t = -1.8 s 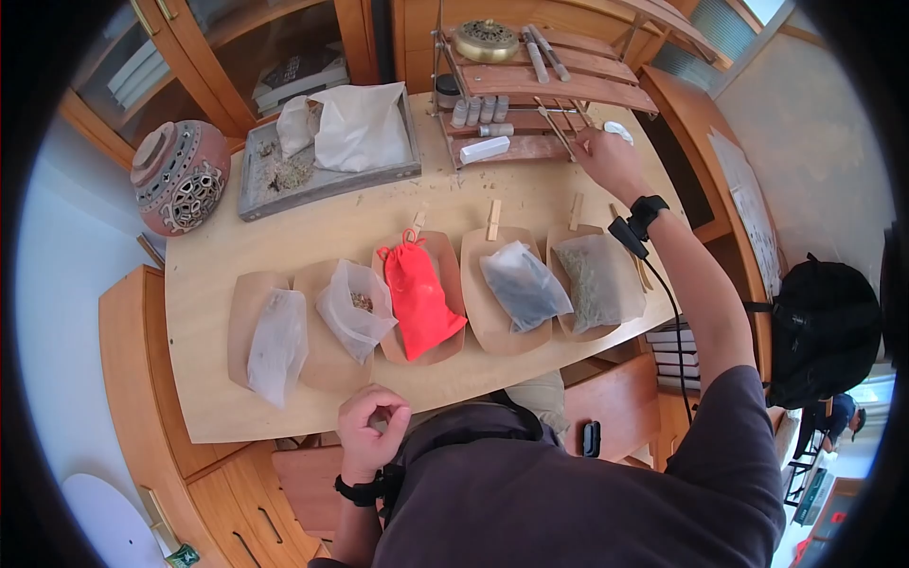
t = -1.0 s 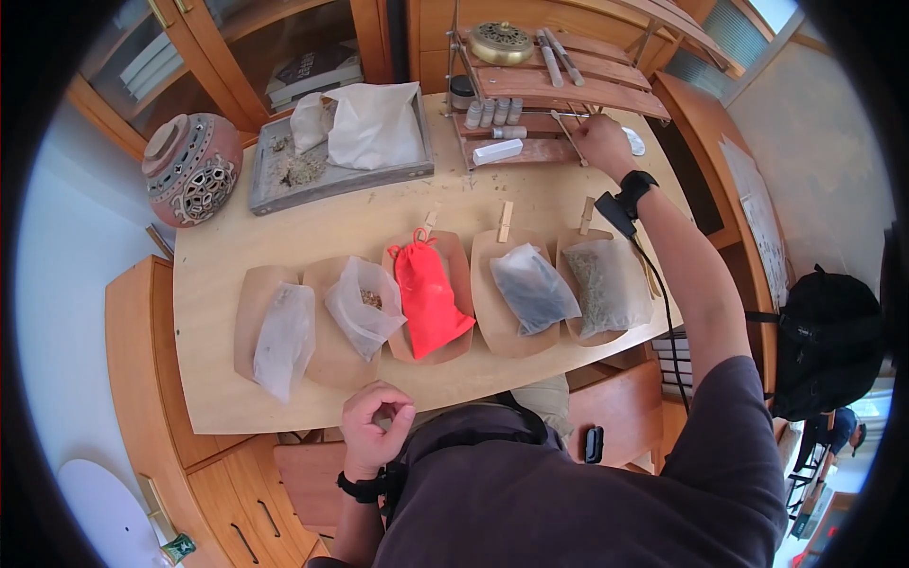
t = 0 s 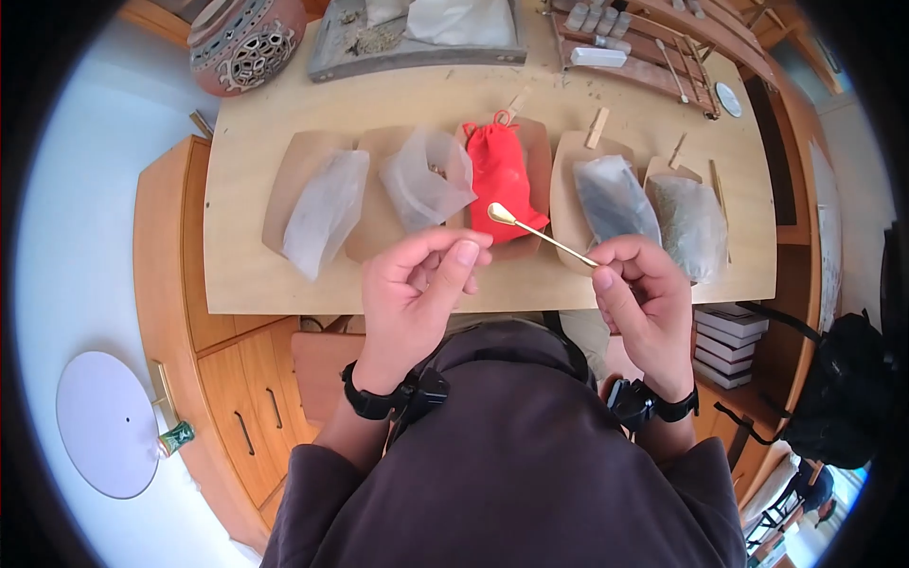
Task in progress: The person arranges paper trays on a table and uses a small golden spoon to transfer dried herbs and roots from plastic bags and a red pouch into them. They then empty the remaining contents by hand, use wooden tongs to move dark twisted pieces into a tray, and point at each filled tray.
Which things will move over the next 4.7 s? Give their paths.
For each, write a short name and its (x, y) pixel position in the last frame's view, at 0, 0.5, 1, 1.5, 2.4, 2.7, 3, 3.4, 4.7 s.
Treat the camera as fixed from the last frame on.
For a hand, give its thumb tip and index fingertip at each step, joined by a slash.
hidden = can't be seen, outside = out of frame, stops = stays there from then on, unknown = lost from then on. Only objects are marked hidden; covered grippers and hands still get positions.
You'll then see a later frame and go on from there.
small golden spoon: (547, 237) (541, 267) (534, 262) (531, 263) (529, 279) (531, 277) (526, 273) (522, 278) (732, 244)
left hand: (471, 250)/(480, 242) (465, 252)/(476, 249) (461, 246)/(470, 255) (460, 250)/(469, 254) (465, 277)/(461, 264) (462, 266)/(463, 257) (455, 264)/(458, 255) (453, 267)/(453, 263) (353, 280)/(338, 252)
right hand: (591, 274)/(589, 263) (576, 283)/(570, 264) (574, 277)/(573, 268) (574, 277)/(572, 270) (576, 293)/(579, 275) (577, 292)/(581, 274) (576, 293)/(576, 275) (571, 295)/(571, 281) (719, 289)/(698, 299)

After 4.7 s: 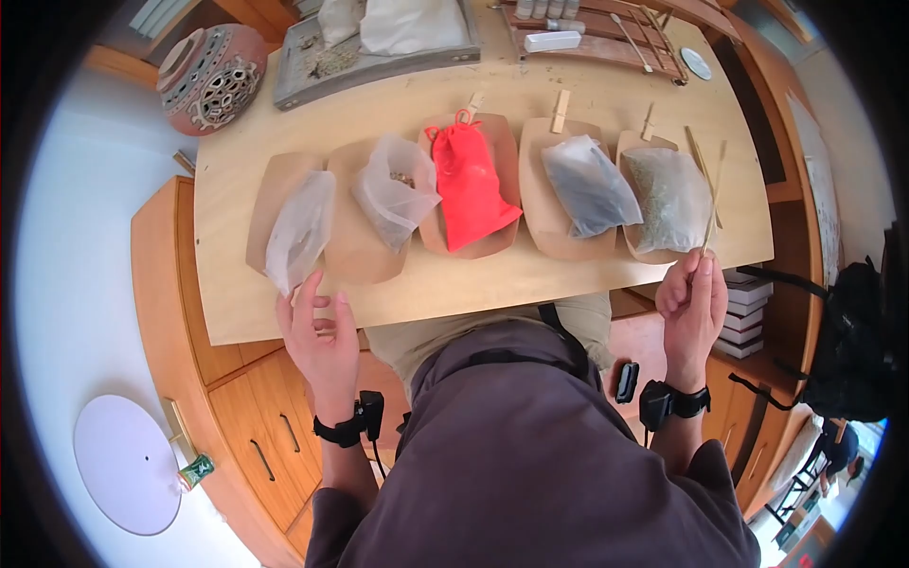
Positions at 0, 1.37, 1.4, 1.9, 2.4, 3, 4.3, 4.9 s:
small golden spoon: (713, 206) (647, 190) (647, 190) (649, 192) (633, 194) (635, 191) (598, 205) (432, 248)
brown paper tray: (287, 216) (279, 191) (280, 191) (278, 192) (279, 193) (276, 207) (296, 224) (299, 224)
left hand: (339, 296)/(320, 271) (324, 283)/(313, 270) (325, 282)/(314, 269) (323, 275)/(316, 262) (321, 274)/(315, 263) (343, 274)/(323, 251) (368, 279)/(345, 250) (358, 318)/(368, 303)
right hand: (709, 256)/(687, 269) (663, 237)/(646, 247) (663, 237)/(646, 248) (663, 237)/(647, 247) (648, 244)/(628, 253) (649, 239)/(630, 249) (624, 246)/(606, 262) (489, 277)/(485, 291)

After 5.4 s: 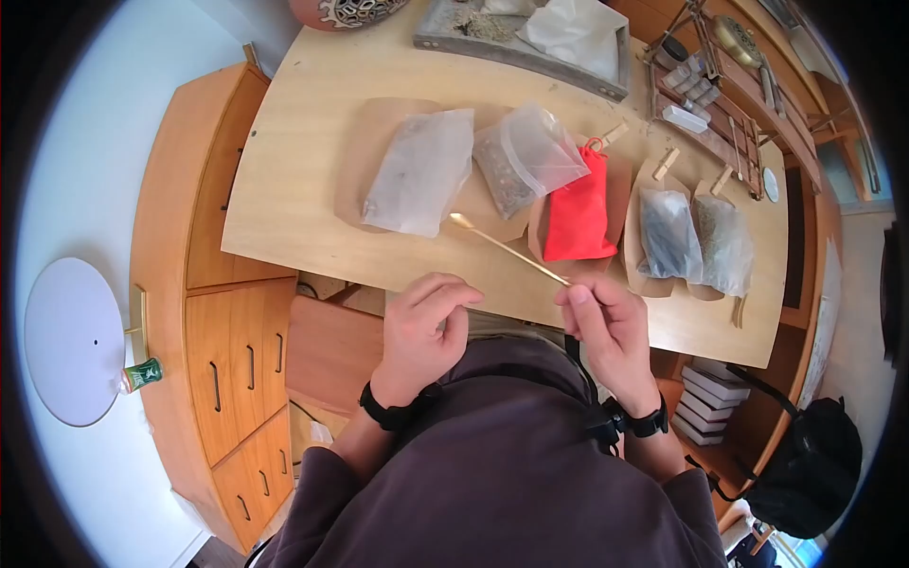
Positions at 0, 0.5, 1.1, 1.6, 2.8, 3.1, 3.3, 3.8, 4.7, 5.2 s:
small golden spoon: (514, 253) (602, 266) (716, 282) (688, 281) (477, 228) (572, 210) (610, 231) (681, 274) (654, 281) (590, 217)
left hand: (450, 300)/(474, 295) (465, 288)/(488, 282) (497, 285)/(521, 283) (504, 287)/(528, 285) (452, 295)/(472, 290) (455, 293)/(474, 290) (463, 293)/(485, 291) (488, 294)/(512, 293) (506, 297)/(530, 296) (459, 272)/(489, 268)
right hand: (568, 292)/(557, 299) (637, 305)/(622, 316) (722, 329)/(704, 331) (691, 327)/(674, 334) (532, 264)/(530, 267) (615, 252)/(600, 265) (649, 284)/(633, 292) (697, 321)/(680, 328) (679, 325)/(669, 332) (632, 263)/(625, 270)

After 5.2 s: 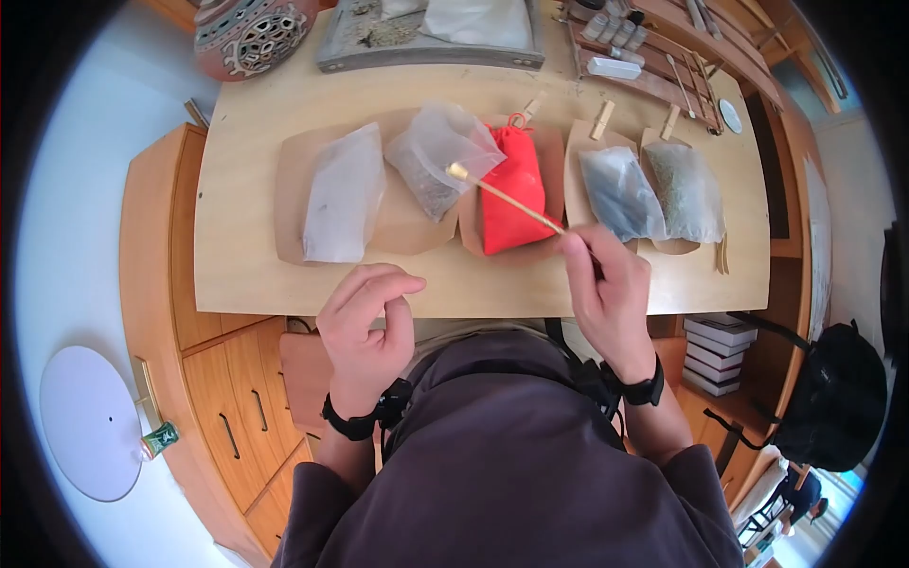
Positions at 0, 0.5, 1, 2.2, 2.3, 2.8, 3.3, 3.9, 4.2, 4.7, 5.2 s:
small golden spoon: (511, 202) (380, 232) (482, 217) (667, 241) (649, 247) (699, 257) (745, 314) (740, 292) (711, 264) (737, 229) (785, 282)
translucent bag for green herbs: (687, 192) (687, 192) (687, 192) (687, 192) (687, 192) (687, 192) (687, 192) (687, 192) (687, 192) (693, 188) (747, 212)
left hand: (390, 290)/(414, 282) (349, 318)/(370, 317) (332, 292)/(340, 289) (428, 263)/(444, 267) (431, 263)/(443, 268) (435, 265)/(448, 270) (446, 269)/(461, 278) (471, 291)/(489, 308) (441, 309)/(462, 322) (580, 221)/(605, 219) (687, 228)/(691, 148)
right hand: (568, 239)/(565, 248) (429, 248)/(439, 248) (541, 240)/(538, 250) (699, 288)/(679, 294) (681, 282)/(667, 291) (717, 296)/(699, 305) (757, 278)/(751, 308) (741, 277)/(720, 292) (708, 247)/(698, 246) (725, 214)/(722, 224) (775, 258)/(787, 261)

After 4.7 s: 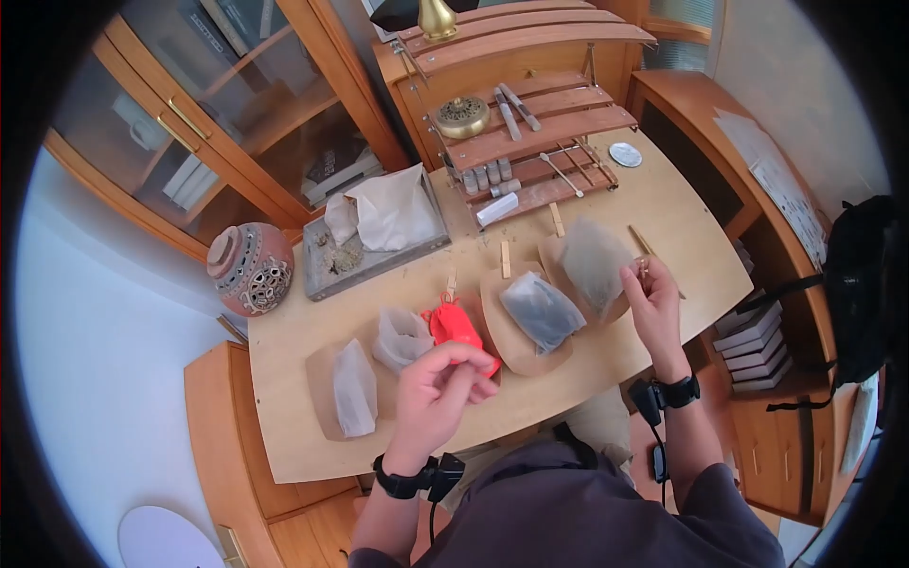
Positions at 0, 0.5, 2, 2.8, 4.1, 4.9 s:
small golden spoon: (642, 270) (659, 302) hidden (586, 380) (644, 319) hidden
translucent bag for green herbs: (595, 263) (607, 269) (521, 329) (549, 320) (615, 266) (591, 259)
dried green herbs: hidden (602, 261) (535, 348) (553, 339) (631, 262) (576, 276)
left hand: (468, 365)/(483, 356) (556, 322)/(537, 258) (529, 380)/(501, 321) (560, 374)/(543, 324) (473, 417)/(475, 405) (468, 424)/(470, 413)
right hand: (623, 268)/(627, 277) (638, 292)/(647, 286) (578, 350)/(561, 353) (597, 328)/(572, 310) (619, 269)/(622, 261) (608, 298)/(629, 277)

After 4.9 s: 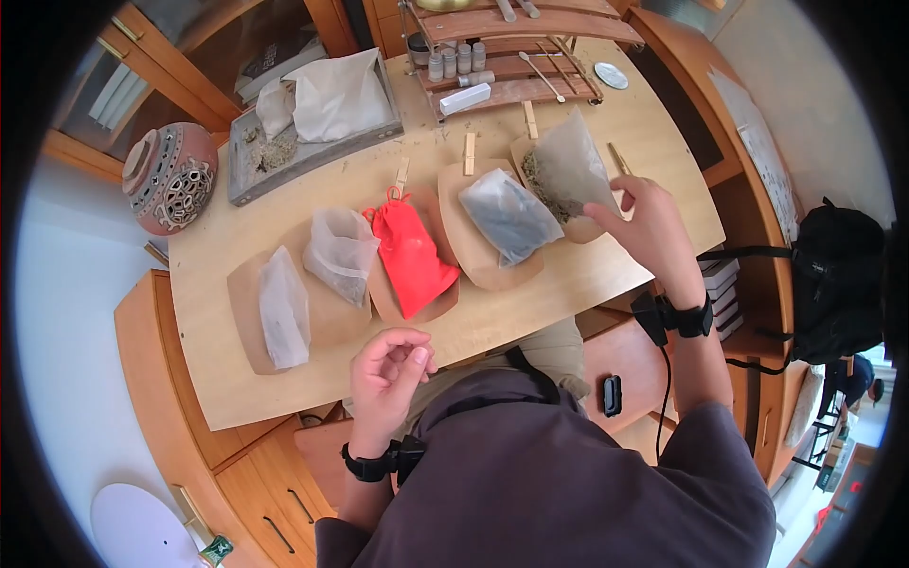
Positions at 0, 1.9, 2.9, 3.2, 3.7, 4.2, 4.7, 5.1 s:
small golden spoon: hidden hidden (643, 162) (669, 185) (632, 179) (634, 196) (602, 175) (629, 221)
translucent bag for green herbs: (574, 168) (606, 141) (562, 71) stops
right hand: (592, 213)/(615, 194) (660, 183)/(648, 191) (617, 95)/(608, 93) (667, 138)/(649, 132) (652, 171)/(637, 165) (633, 193)/(622, 189) (600, 177)/(589, 173) (629, 219)/(618, 209)

